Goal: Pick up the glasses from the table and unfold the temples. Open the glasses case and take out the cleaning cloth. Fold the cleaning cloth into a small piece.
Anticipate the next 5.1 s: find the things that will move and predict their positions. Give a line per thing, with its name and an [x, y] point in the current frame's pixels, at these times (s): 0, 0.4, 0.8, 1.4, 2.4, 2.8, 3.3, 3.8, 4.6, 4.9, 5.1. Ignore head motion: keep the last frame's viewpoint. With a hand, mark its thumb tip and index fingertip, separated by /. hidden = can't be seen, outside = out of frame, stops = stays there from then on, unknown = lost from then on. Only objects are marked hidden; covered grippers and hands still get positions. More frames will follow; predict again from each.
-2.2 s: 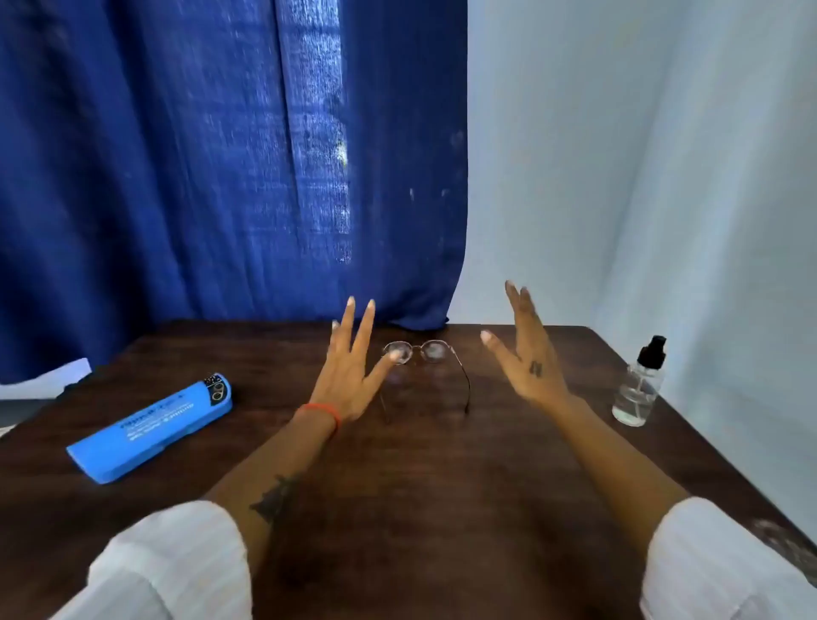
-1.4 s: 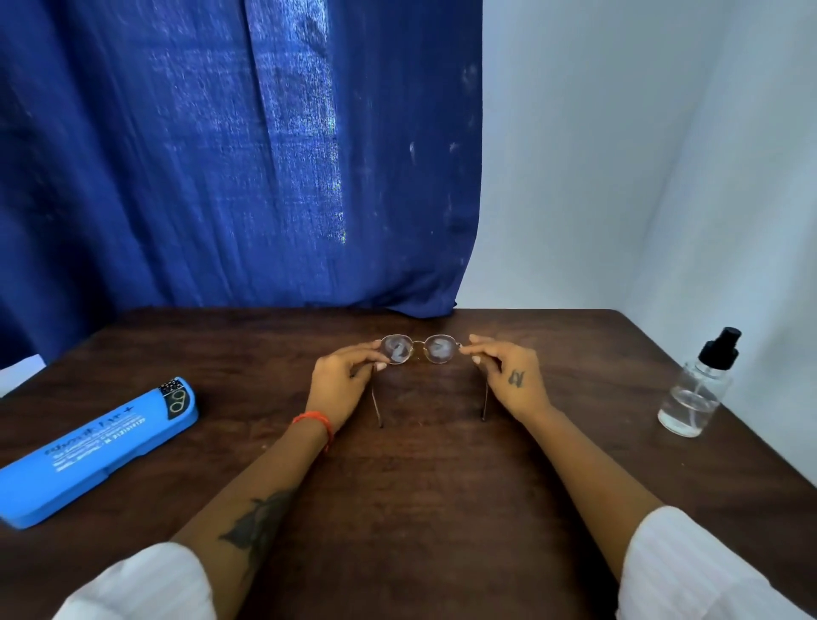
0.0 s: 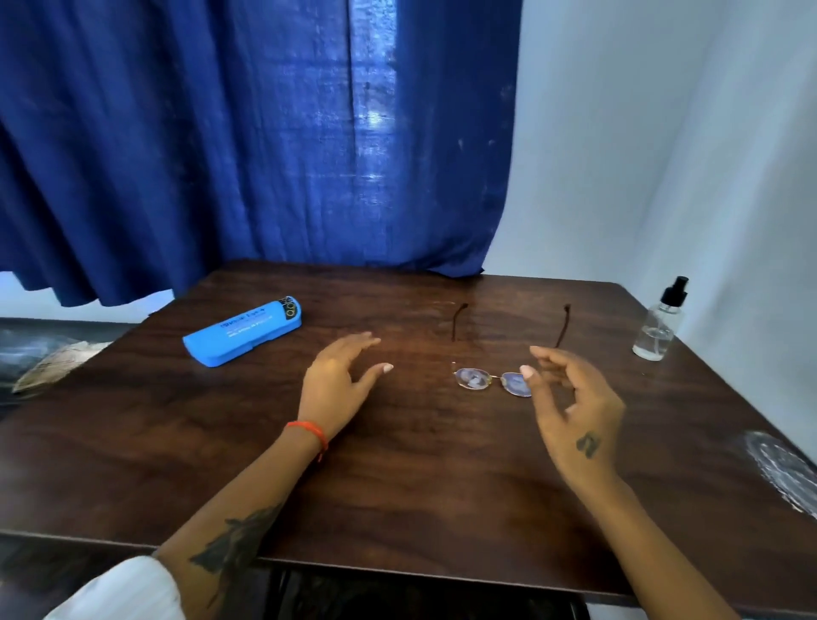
blue glasses case: [244, 331] [244, 331] [267, 333] [306, 359] [299, 355] [300, 354] [293, 358] [297, 365] stops
yellow cleaning cloth: hidden hidden hidden hidden [291, 364] [307, 345] [382, 388] [411, 397] [401, 364] [399, 379] [398, 427]
left hand: [388, 367]/[379, 337] [252, 355]/[187, 304] [258, 356]/[235, 324] [291, 381]/[280, 343] [293, 387]/[253, 309] [294, 389]/[256, 311] [306, 365]/[293, 333] [403, 382]/[400, 380] [342, 322]/[346, 319] [340, 376]/[343, 374] [339, 449]/[342, 440]
right hand: [527, 366]/[536, 350] [334, 346]/[339, 320] [278, 359]/[268, 327] [321, 371]/[313, 348] [335, 360]/[307, 351] [339, 327]/[327, 324] [390, 351]/[394, 359] [404, 346]/[420, 361] [457, 311]/[434, 308] [462, 368]/[437, 353] [456, 435]/[442, 432]

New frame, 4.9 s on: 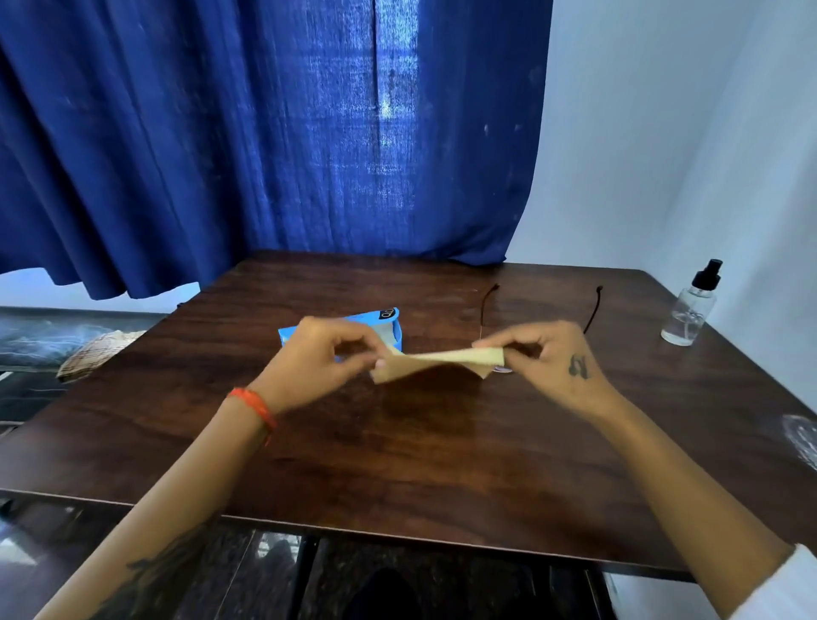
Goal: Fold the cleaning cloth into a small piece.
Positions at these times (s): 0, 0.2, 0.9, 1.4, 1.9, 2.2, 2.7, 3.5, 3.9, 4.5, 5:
yellow cleaning cloth: [437, 362] [434, 409] [443, 404] [441, 405] [447, 399] [454, 399] [464, 389] [446, 433] [445, 438] [457, 423] [457, 430]
left hand: [380, 358]/[382, 356] [377, 429]/[380, 420] [400, 391]/[405, 370] [396, 418]/[411, 412] [408, 379]/[413, 377] [411, 378]/[416, 361] [428, 388]/[432, 388] [428, 408]/[425, 402] [434, 397]/[446, 378] [437, 395]/[447, 392] [445, 414]/[449, 393]
right hand: [499, 351]/[475, 336] [492, 418]/[480, 414] [486, 411]/[502, 398] [480, 429]/[478, 432] [481, 380]/[478, 383] [486, 379]/[485, 361] [493, 385]/[489, 388] [458, 396]/[451, 388] [469, 402]/[464, 388] [479, 406]/[468, 402] [463, 426]/[460, 405]

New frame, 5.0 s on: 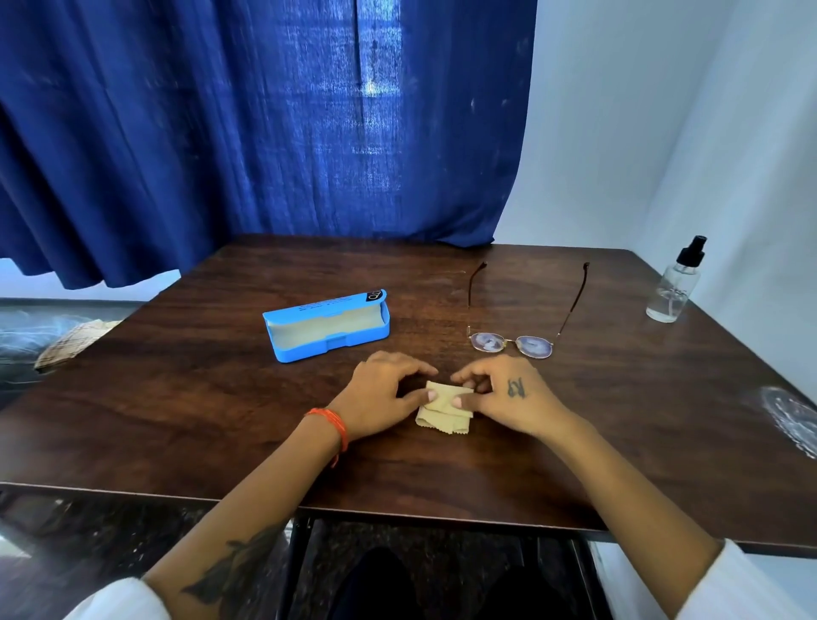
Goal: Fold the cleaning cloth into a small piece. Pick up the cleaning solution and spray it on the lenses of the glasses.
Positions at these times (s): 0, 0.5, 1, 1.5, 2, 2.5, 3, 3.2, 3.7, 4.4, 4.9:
thin metal-framed glasses: [511, 341] [511, 341] [511, 341] [511, 341] [511, 341] [515, 337] [506, 313] [508, 298] [517, 288] stops
yellow cleaning cloth: [446, 408] [458, 393] [464, 400] stops
clear spray bottle with black cap: [675, 283] [675, 283] [675, 283] [675, 283] [680, 272] [637, 288] [584, 321] [570, 322] [545, 335] [567, 329] [600, 311]
left hand: [433, 392]/[436, 372] [423, 386]/[450, 385] [455, 354]/[449, 303] [477, 334]/[469, 278] [473, 337]/[478, 299] [482, 325]/[484, 320] [474, 295]/[472, 284] [475, 288]/[471, 275] [483, 287]/[479, 274] [481, 280]/[476, 266] [479, 280]/[472, 263]
right hand: [451, 404]/[448, 383] [502, 404]/[472, 396] [549, 378]/[522, 354] [646, 266]/[685, 226] [657, 279]/[711, 242] [626, 276]/[675, 239] [563, 306]/[608, 250] [544, 316]/[590, 250] [522, 335]/[541, 272] [546, 328]/[573, 270] [577, 295]/[639, 251]

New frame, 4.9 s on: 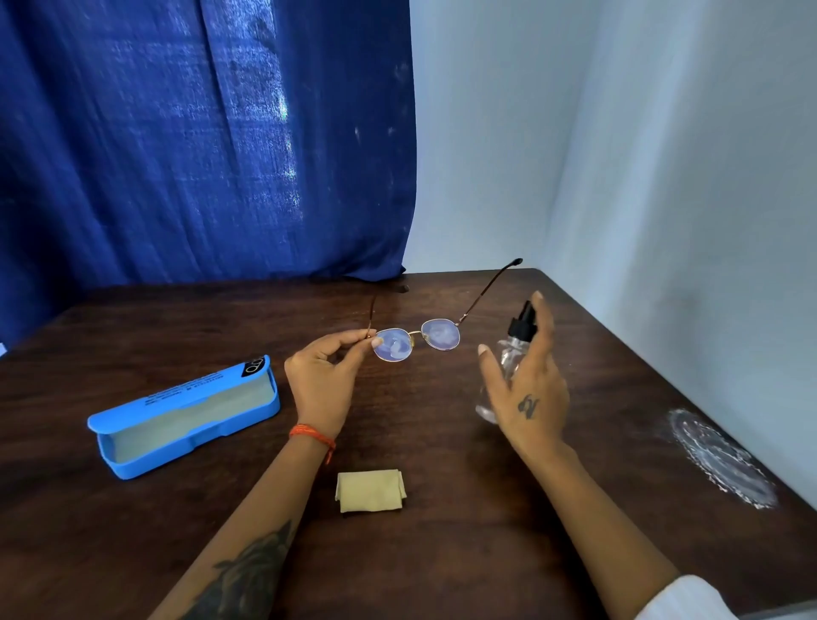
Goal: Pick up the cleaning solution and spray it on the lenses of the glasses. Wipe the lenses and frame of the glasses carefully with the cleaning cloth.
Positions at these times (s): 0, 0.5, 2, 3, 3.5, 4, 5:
thin metal-framed glasses: [416, 335] [412, 346] [394, 395] [395, 386] stops
yellow cleaning cloth: [370, 491] [370, 491] [378, 404] [384, 388] [381, 402] [375, 390] [370, 390]
clear spray bottle with black cap: [508, 363] [525, 354] [522, 365] stops
left hand: [376, 338]/[366, 319] [373, 344]/[362, 328] [359, 391]/[355, 380] [356, 384]/[360, 370] [356, 382]/[358, 368] [356, 385]/[360, 371] [349, 383]/[352, 369]
right hand: [484, 344]/[539, 294] [485, 358]/[551, 300] [369, 422]/[368, 397] [380, 407]/[389, 391] [375, 415]/[378, 399] [371, 407]/[368, 391] [370, 407]/[367, 386]

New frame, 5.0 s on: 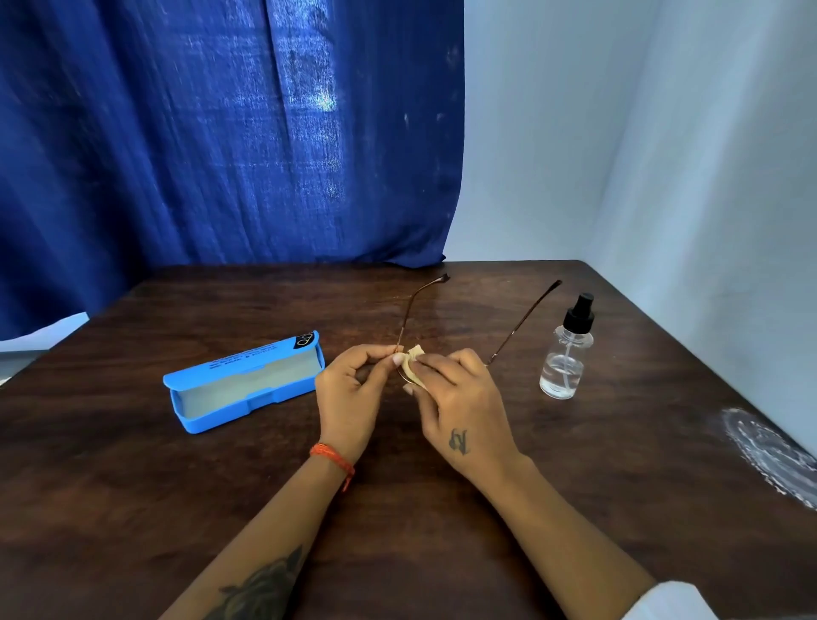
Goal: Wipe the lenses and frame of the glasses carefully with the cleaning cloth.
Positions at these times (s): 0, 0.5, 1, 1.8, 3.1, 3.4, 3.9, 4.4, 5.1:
thin metal-framed glasses: [437, 364] [431, 366] [430, 364] [426, 361] [413, 352] [421, 357] [409, 357] [410, 358] [402, 356]
yellow cleaning cloth: [414, 367] [410, 367] [408, 367] [413, 381] [469, 347] [460, 355] [431, 368] stops
left hand: [395, 358]/[397, 345] [392, 355]/[391, 339] [389, 352]/[388, 337] [380, 347]/[380, 333] [418, 354]/[410, 335] [423, 359]/[414, 341] [415, 357]/[404, 344] [415, 358]/[406, 345] [405, 355]/[395, 340]
right hand: [414, 382]/[412, 362] [408, 381]/[418, 377] [412, 375]/[416, 364] [435, 375]/[407, 365] [460, 345]/[462, 327] [465, 354]/[462, 340] [447, 385]/[429, 359] [445, 383]/[428, 360] [448, 392]/[424, 370]

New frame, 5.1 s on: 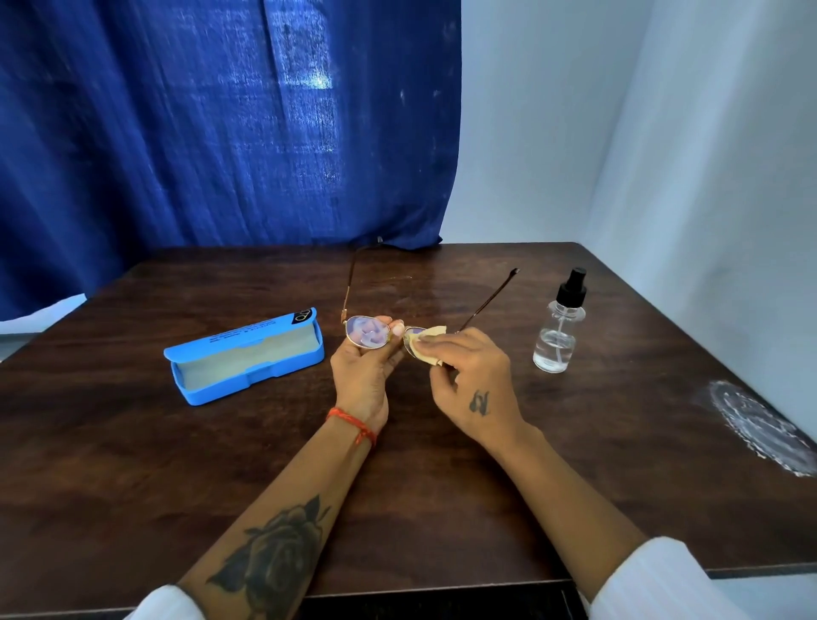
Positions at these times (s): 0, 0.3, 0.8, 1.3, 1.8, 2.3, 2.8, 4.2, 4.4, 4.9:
thin metal-framed glasses: [398, 331] [398, 330] [399, 329] [403, 328] [408, 326] [400, 327] [393, 324] [408, 318] stops
yellow cleaning cloth: [426, 345] [436, 339] [432, 342] [427, 341] [429, 331] [437, 341] [429, 349] [433, 329] [429, 339] [427, 324]
left hand: [400, 330]/[391, 315] [400, 330]/[392, 317] [403, 326]/[393, 312] [408, 326]/[397, 312] [413, 324]/[404, 313] [409, 326]/[397, 313] [398, 323]/[389, 309] [411, 323]/[407, 319] stops
right hand: [443, 364]/[419, 343] [453, 358]/[435, 339] [450, 364]/[425, 346] [442, 360]/[420, 335] [449, 360]/[427, 326] [448, 361]/[433, 349] [453, 364]/[435, 358] [429, 349]/[431, 331] [451, 356]/[431, 352] [438, 343]/[424, 330]

